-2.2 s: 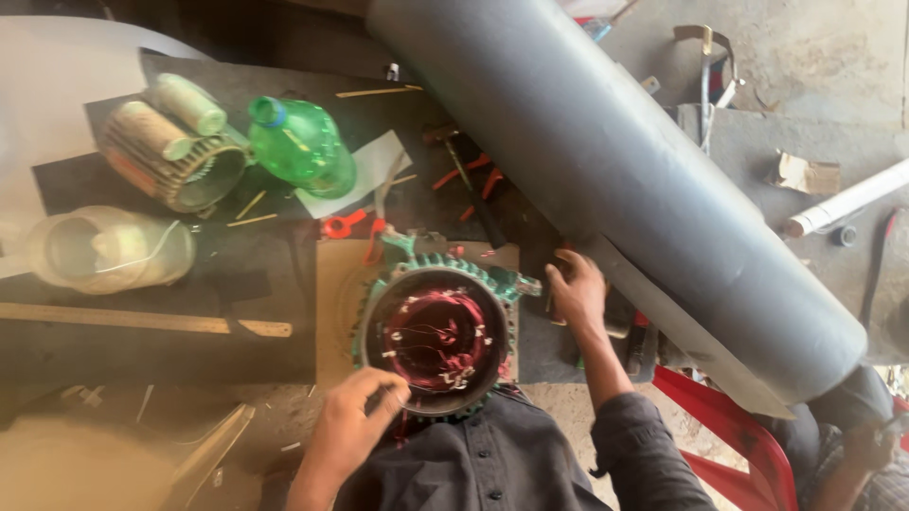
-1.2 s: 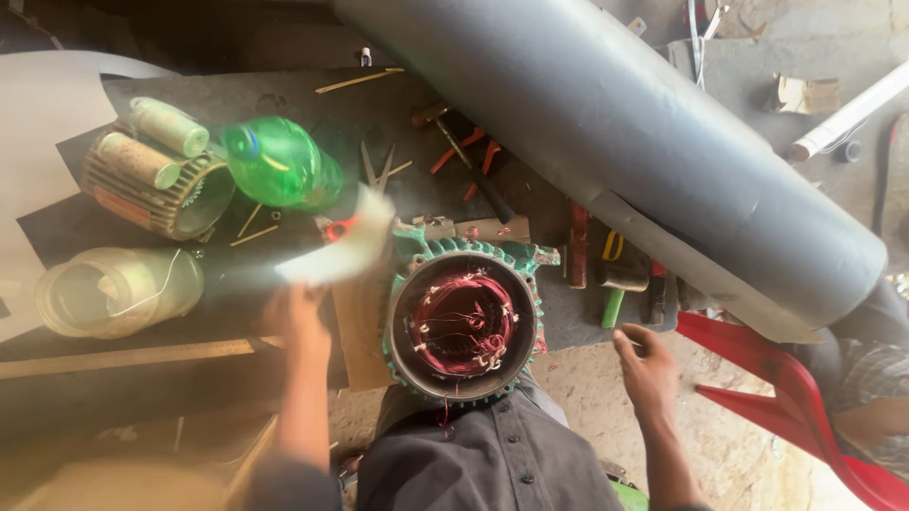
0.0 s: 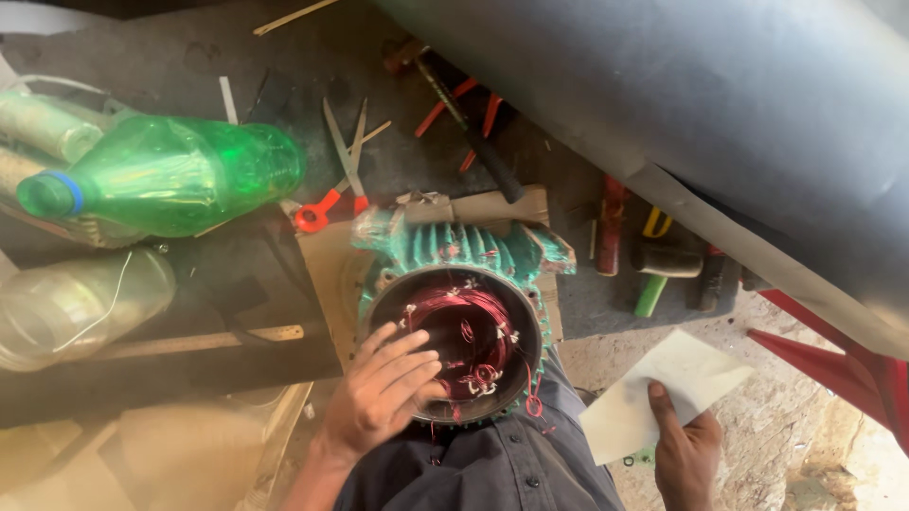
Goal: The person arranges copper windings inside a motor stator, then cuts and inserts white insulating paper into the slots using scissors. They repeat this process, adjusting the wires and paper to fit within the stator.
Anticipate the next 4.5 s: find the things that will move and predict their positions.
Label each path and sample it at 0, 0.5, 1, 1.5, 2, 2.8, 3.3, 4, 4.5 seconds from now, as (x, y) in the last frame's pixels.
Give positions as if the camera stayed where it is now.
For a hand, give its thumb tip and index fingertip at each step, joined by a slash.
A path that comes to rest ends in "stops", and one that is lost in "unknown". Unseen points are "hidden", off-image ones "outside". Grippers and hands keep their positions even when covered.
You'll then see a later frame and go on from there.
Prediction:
white insulating paper strip: (662, 393) (587, 413) (548, 408) (541, 435) (526, 406) (503, 354) (489, 341) (511, 354) (486, 322)
left hand: (444, 392)/(440, 363) (536, 439)/(489, 422) (482, 446)/(459, 424) (517, 426)/(502, 414) (499, 383)/(495, 363) (486, 397)/(487, 388) (440, 410)/(420, 385) (466, 329)/(463, 323) (440, 321)/(443, 309)
right hand: (658, 389)/(652, 383) (612, 390)/(613, 370) (551, 425)/(551, 395) (539, 465)/(542, 427) (543, 435)/(535, 389) (526, 370)/(499, 324) (515, 363)/(490, 310) (542, 370)/(537, 332) (527, 356)/(515, 318)

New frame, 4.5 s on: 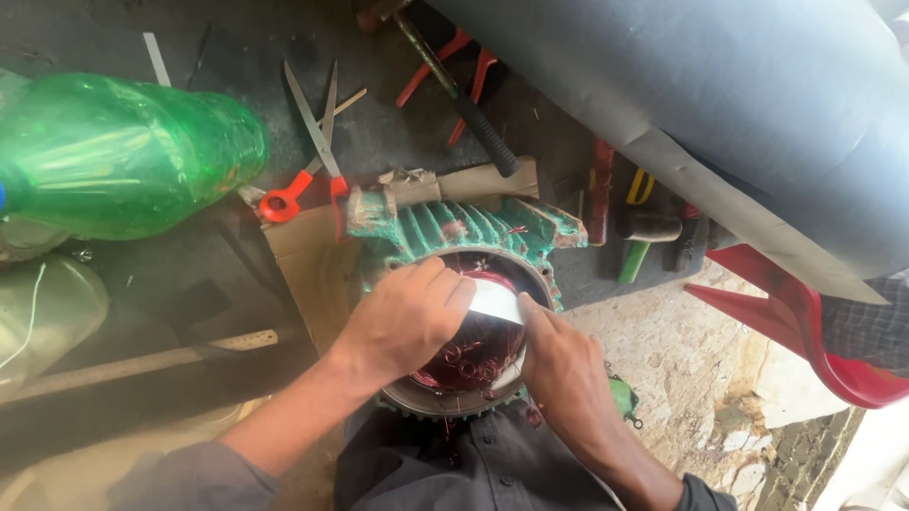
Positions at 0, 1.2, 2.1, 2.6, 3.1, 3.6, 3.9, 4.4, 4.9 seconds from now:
white insulating paper strip: (497, 304) (457, 286) (473, 275) (462, 281) (467, 283) (490, 291) (486, 289) (488, 285) (505, 293)
left hand: (456, 307)/(458, 294) (401, 309)/(398, 310) (426, 310)/(426, 300) (400, 291)/(395, 298) (383, 291)/(384, 273) (365, 312)/(360, 282) (358, 304)/(356, 273) (386, 287)/(381, 259) (340, 344)/(326, 322)
right hand: (538, 334)/(523, 296) (512, 298)/(504, 269) (516, 305)/(522, 299) (513, 305)/(518, 299) (510, 319)/(516, 304) (576, 384)/(572, 352) (553, 399)/(547, 372) (575, 386)/(578, 354) (602, 289)/(604, 261)

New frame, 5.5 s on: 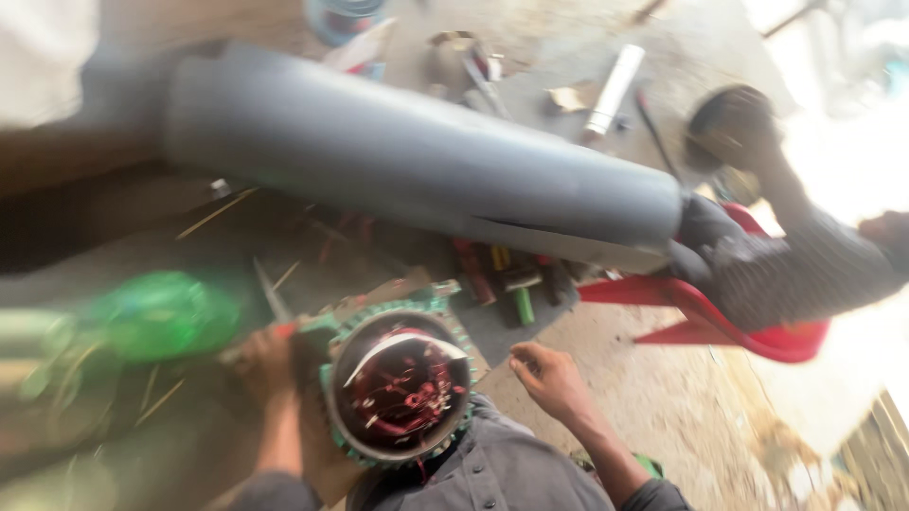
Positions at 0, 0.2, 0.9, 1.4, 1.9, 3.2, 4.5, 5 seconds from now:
orange-handled scissors: (278, 315) (261, 384) (572, 344) (643, 292) hidden (591, 382) (568, 398) (569, 397)
large gray paper roll: (426, 156) (426, 156) (426, 156) (426, 156) (476, 201) (495, 183) stops
left hand: (291, 309)/(279, 307) (282, 374)/(262, 357) (580, 353)/(590, 337) (670, 247)/(664, 248) (578, 138)/(557, 126) (553, 386)/(541, 382) (561, 402)/(563, 396) (564, 400)/(561, 393)
right hand: (514, 362)/(515, 350) (552, 387)/(553, 374) (593, 376)/(568, 351) (661, 303)/(639, 296) (689, 133)/(654, 137) (662, 391)/(632, 414) (641, 381)/(627, 408) (637, 381)/(633, 404)

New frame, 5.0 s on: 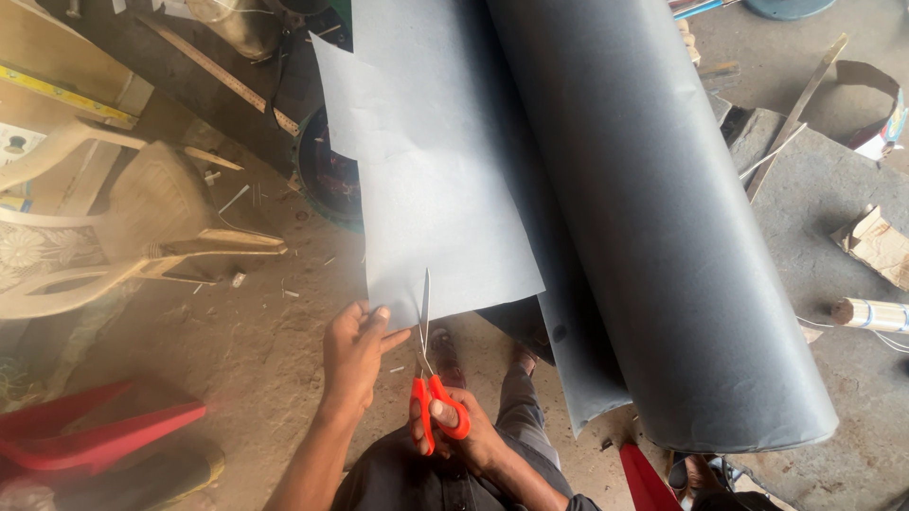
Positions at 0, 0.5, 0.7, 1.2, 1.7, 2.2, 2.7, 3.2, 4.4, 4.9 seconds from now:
orange-handled scissors: (425, 362) (422, 362) (422, 361) (422, 360) (422, 337) (427, 303) (425, 278) (425, 250) (424, 238) (578, 379)
large gray paper roll: (646, 185) (634, 186) (633, 185) (630, 183) (621, 180) (620, 166) (623, 168) (620, 155) (634, 147) (628, 159)
left hand: (384, 307)/(396, 310) (382, 308)/(395, 306) (381, 309)/(393, 309) (379, 309)/(391, 311) (379, 304)/(392, 309) (383, 304)/(397, 310) (386, 311)/(398, 318) (394, 310)/(405, 320) (391, 204)/(342, 165) (381, 152)/(395, 168)
right hand: (437, 401)/(422, 419) (431, 399)/(417, 418) (432, 397)/(416, 415) (428, 398)/(422, 420) (428, 368)/(432, 397) (442, 324)/(428, 357) (442, 295)/(425, 329) (438, 268)/(422, 305) (420, 258)/(423, 289) (553, 379)/(576, 390)

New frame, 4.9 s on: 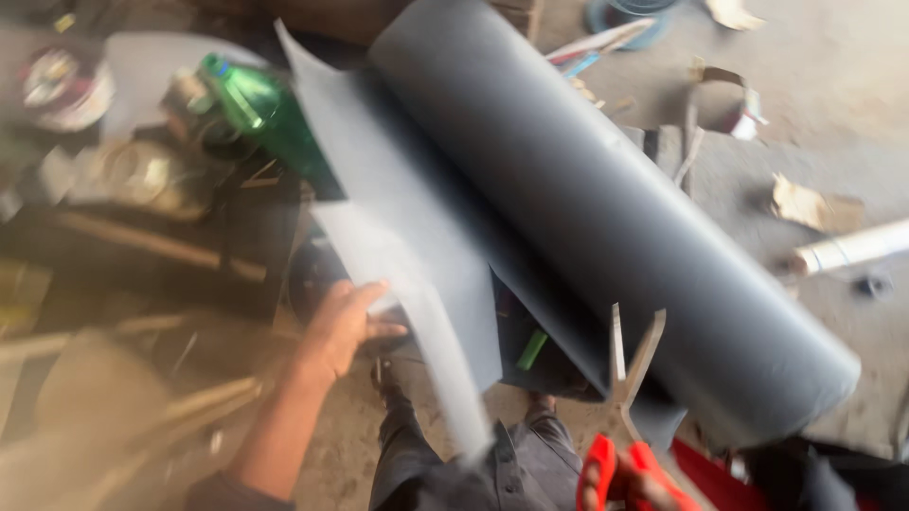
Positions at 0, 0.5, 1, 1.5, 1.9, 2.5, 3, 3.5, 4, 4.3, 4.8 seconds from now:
orange-handled scissors: (621, 409) (391, 421) (379, 360) (365, 365) (382, 359) (411, 342) (430, 337) (479, 295) (543, 228) (504, 284) (491, 269)
large gray paper roll: (604, 213) (573, 196) (591, 205) (552, 191) (557, 189) (575, 181) (582, 183) (578, 193) stops
gray rectangular paper strip: hidden hidden hidden hidden hidden (453, 394) (464, 391) (461, 422) (373, 359) (320, 326) (362, 310)
left hand: (383, 279)/(398, 287) (402, 312)/(400, 327) (374, 326)/(362, 341) (363, 326)/(345, 333) (358, 330)/(360, 338) (355, 365)/(366, 355) (371, 363)/(390, 345) (425, 348)/(434, 354) (356, 338)/(364, 367) (302, 327)/(311, 342) (304, 290)/(315, 274)
right hand: (603, 420)/(620, 418) (370, 449)/(316, 481) (351, 361)/(316, 374) (326, 356)/(299, 370) (347, 351)/(321, 364) (363, 333)/(348, 348) (391, 327)/(368, 344) (443, 283)/(404, 304) (476, 232)/(518, 231) (476, 241)/(502, 224) (370, 285)/(371, 267)

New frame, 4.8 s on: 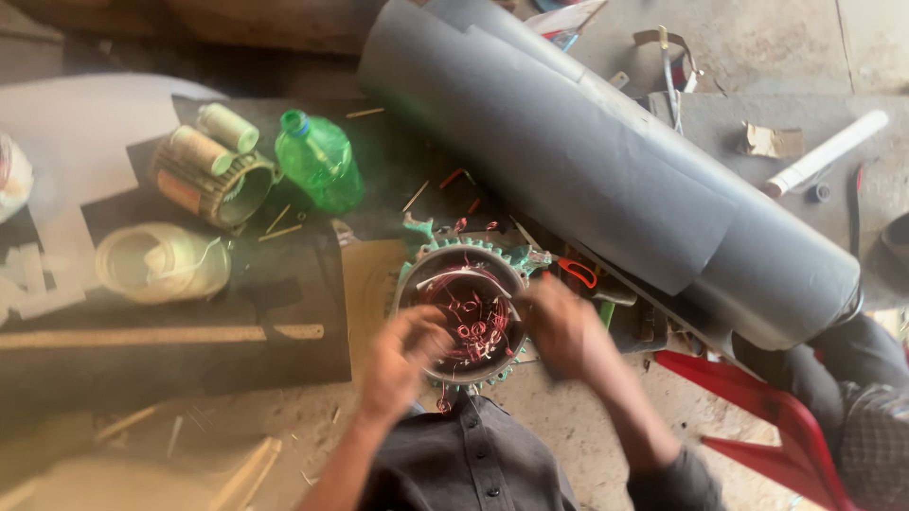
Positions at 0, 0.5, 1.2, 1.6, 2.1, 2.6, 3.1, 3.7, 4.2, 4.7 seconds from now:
gray rectangular paper strip: (518, 341) (432, 265) (462, 280) (480, 281) (477, 299) (477, 293) (479, 302) (473, 300) (470, 291) (496, 294)
left hand: (442, 339)/(439, 320) (413, 284)/(418, 258) (453, 289)/(433, 299) (454, 283)/(439, 290) (436, 301)/(448, 286) (444, 288)/(455, 283) (443, 296)/(446, 296) (433, 297)/(440, 294) (440, 293)/(445, 290) (473, 293)/(475, 289)
right hand: (516, 314)/(510, 297) (454, 263)/(438, 258) (493, 283)/(484, 269) (513, 294)/(507, 280) (517, 327)/(510, 301) (517, 306)/(496, 293) (513, 319)/(502, 302) (508, 322)/(508, 313) (502, 309)/(494, 291) (511, 310)/(504, 295)

